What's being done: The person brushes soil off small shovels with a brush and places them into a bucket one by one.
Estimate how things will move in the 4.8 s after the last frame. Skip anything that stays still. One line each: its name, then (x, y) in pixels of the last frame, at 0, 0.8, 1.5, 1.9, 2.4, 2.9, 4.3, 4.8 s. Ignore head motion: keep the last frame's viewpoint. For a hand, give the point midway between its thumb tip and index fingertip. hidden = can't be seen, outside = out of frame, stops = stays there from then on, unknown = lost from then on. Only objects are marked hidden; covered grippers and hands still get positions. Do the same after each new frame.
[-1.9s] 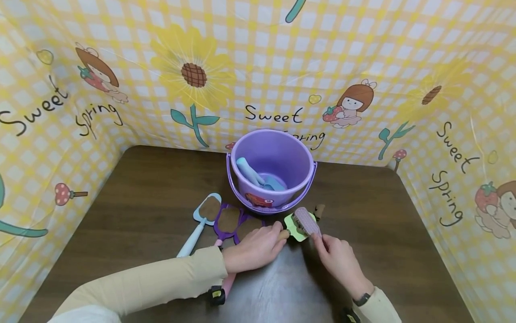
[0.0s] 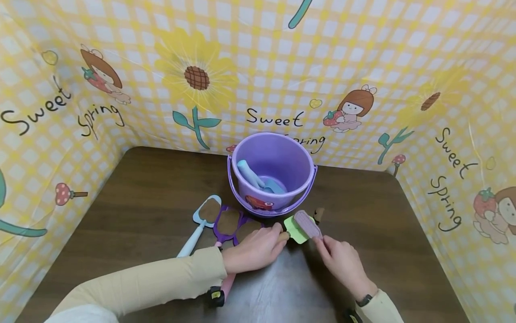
pink cleaning brush: (312, 231) (329, 226) (307, 235) (319, 228) (319, 229) (314, 232) (333, 223) (333, 224)
right hand: (311, 245) (325, 237) (306, 248) (314, 242) (314, 243) (310, 246) (329, 238) (328, 239)

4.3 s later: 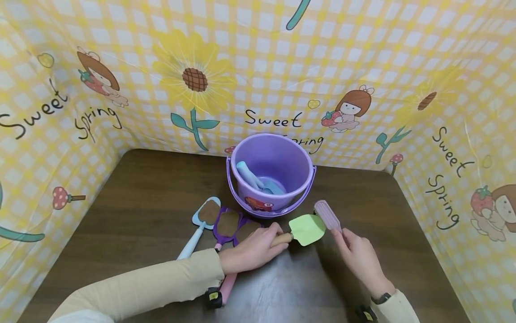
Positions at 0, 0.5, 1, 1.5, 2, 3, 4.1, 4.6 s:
pink cleaning brush: (333, 223) (333, 224) (317, 231) (322, 228) (319, 231) (314, 232) (330, 226) (325, 229)
right hand: (329, 238) (328, 239) (315, 246) (316, 242) (313, 244) (311, 245) (323, 240) (319, 243)

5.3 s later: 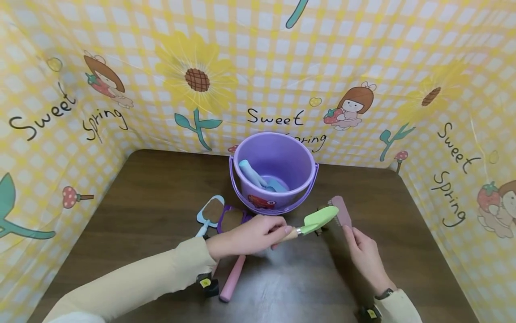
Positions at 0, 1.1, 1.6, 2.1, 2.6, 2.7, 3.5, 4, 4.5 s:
green shovel with wooden handle: (304, 230) (275, 173) (273, 184) (268, 186) (265, 185) (265, 185) (260, 183) stops
pink cleaning brush: (344, 221) (339, 224) (339, 224) (334, 224) stops
purple shovel with pink handle: (240, 261) (240, 261) (240, 261) (240, 261) (240, 261) (240, 261) (240, 261) (240, 261) (252, 255)
left hand: (278, 234) (255, 174) (260, 176) (255, 171) (256, 180) (254, 176) (257, 195) (248, 238) (240, 263)
right hand: (337, 234) (334, 236) (333, 237) (328, 237) stops

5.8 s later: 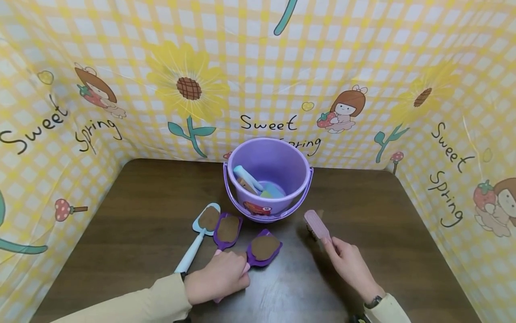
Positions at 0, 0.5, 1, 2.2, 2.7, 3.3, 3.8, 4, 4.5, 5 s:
pink cleaning brush: (322, 232) (323, 233) (322, 233) (312, 237) (319, 232) (317, 235) (311, 236) (315, 233) (318, 230) (314, 232)
purple shovel with pink handle: (248, 266) (260, 251) (273, 246) (286, 236) (285, 233) (283, 239) (286, 239) (286, 238) stops
left hand: (233, 272) (245, 255) (255, 255) (271, 243) stops

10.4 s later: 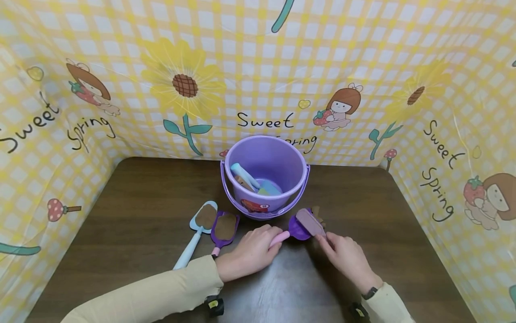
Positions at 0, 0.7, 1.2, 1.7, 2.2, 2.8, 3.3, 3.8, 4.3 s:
pink cleaning brush: (316, 230) (312, 231) (337, 222) (338, 221) (313, 232) (326, 222) (323, 224) (316, 232) (328, 222)
right hand: (314, 242) (312, 243) (333, 234) (334, 235) (312, 245) (322, 236) (319, 239) (314, 245) (324, 238)

